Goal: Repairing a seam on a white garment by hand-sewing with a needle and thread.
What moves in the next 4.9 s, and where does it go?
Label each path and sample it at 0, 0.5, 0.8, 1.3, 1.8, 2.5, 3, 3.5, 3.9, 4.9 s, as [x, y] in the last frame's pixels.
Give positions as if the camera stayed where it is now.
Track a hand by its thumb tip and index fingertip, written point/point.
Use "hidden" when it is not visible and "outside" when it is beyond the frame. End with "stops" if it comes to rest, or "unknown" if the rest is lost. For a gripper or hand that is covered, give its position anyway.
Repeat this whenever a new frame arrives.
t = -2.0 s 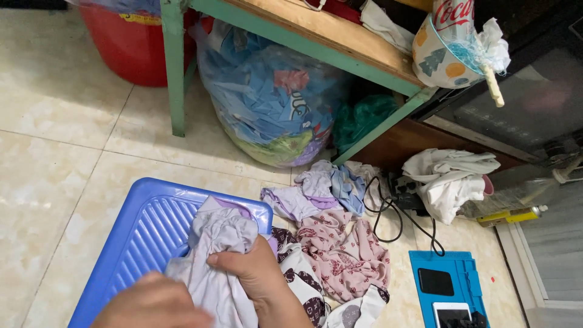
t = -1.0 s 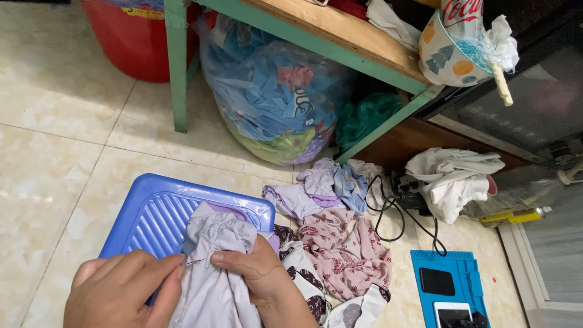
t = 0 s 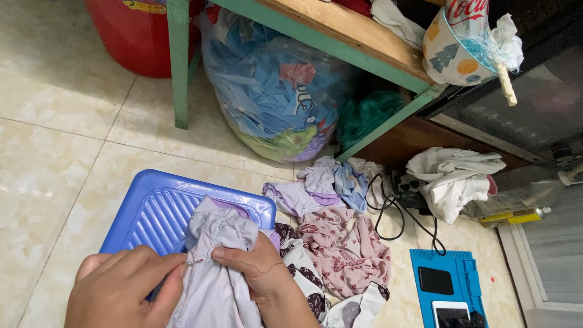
left hand: [176, 267]/[185, 260] outside/[174, 324] [177, 265]/[184, 259] [184, 269]/[194, 263] [195, 301]/[184, 284] [176, 262]/[181, 258] [187, 278]/[194, 271] [177, 262]/[182, 256] [185, 271]/[192, 261] [188, 274]/[195, 270]

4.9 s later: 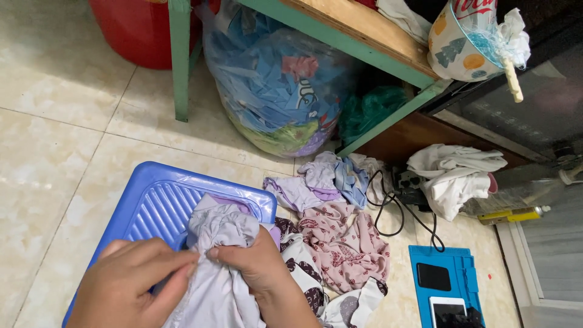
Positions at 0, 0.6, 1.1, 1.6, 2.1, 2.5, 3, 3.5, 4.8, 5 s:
left hand: [188, 267]/[195, 263] [178, 252]/[183, 246] [181, 254]/[186, 249] outside/[188, 322] [180, 251]/[184, 247] [182, 255]/[188, 249] [193, 306]/[197, 302] [182, 252]/[187, 245] stops

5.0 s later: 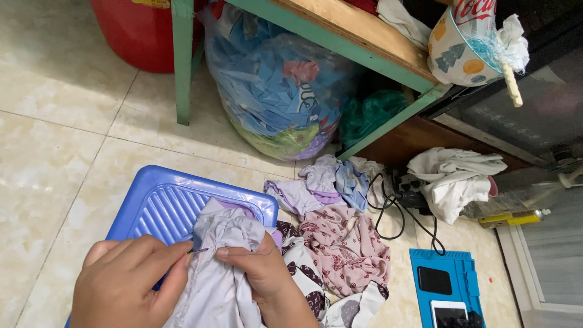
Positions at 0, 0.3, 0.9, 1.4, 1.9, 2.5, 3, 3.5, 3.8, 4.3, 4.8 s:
white garment: [218, 270] [217, 270] [216, 274] [217, 281] [215, 282] [223, 278] [224, 277] [218, 280] stops
needle tool with cream handle: [195, 252] [195, 253] [194, 255] [194, 256] [197, 261] [189, 265] [190, 281] [192, 258] [191, 257] [198, 261] [195, 257]
left hand: [183, 253]/[189, 248] [184, 255]/[189, 250] [185, 260]/[191, 254] [184, 259]/[189, 254] [188, 263]/[196, 259] [207, 269]/[200, 262] [206, 283]/[195, 274] [189, 255]/[182, 258] [188, 253]/[179, 261] [189, 263]/[188, 264] outside
right hand: [215, 253]/[214, 234] [213, 255]/[214, 234] [214, 257]/[215, 238] [213, 260]/[216, 237] [214, 263]/[216, 244] [216, 253]/[219, 232] [226, 246]/[222, 235] [221, 252]/[220, 230] [216, 255]/[219, 231] [216, 255]/[220, 234] [216, 250]/[219, 228]

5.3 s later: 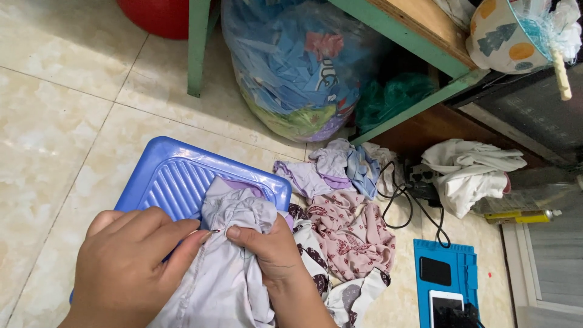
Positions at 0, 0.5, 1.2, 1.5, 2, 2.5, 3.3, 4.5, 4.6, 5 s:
needle tool with cream handle: [204, 231] [204, 231] [203, 229] [183, 236] [206, 230] [187, 236] [206, 232] stops

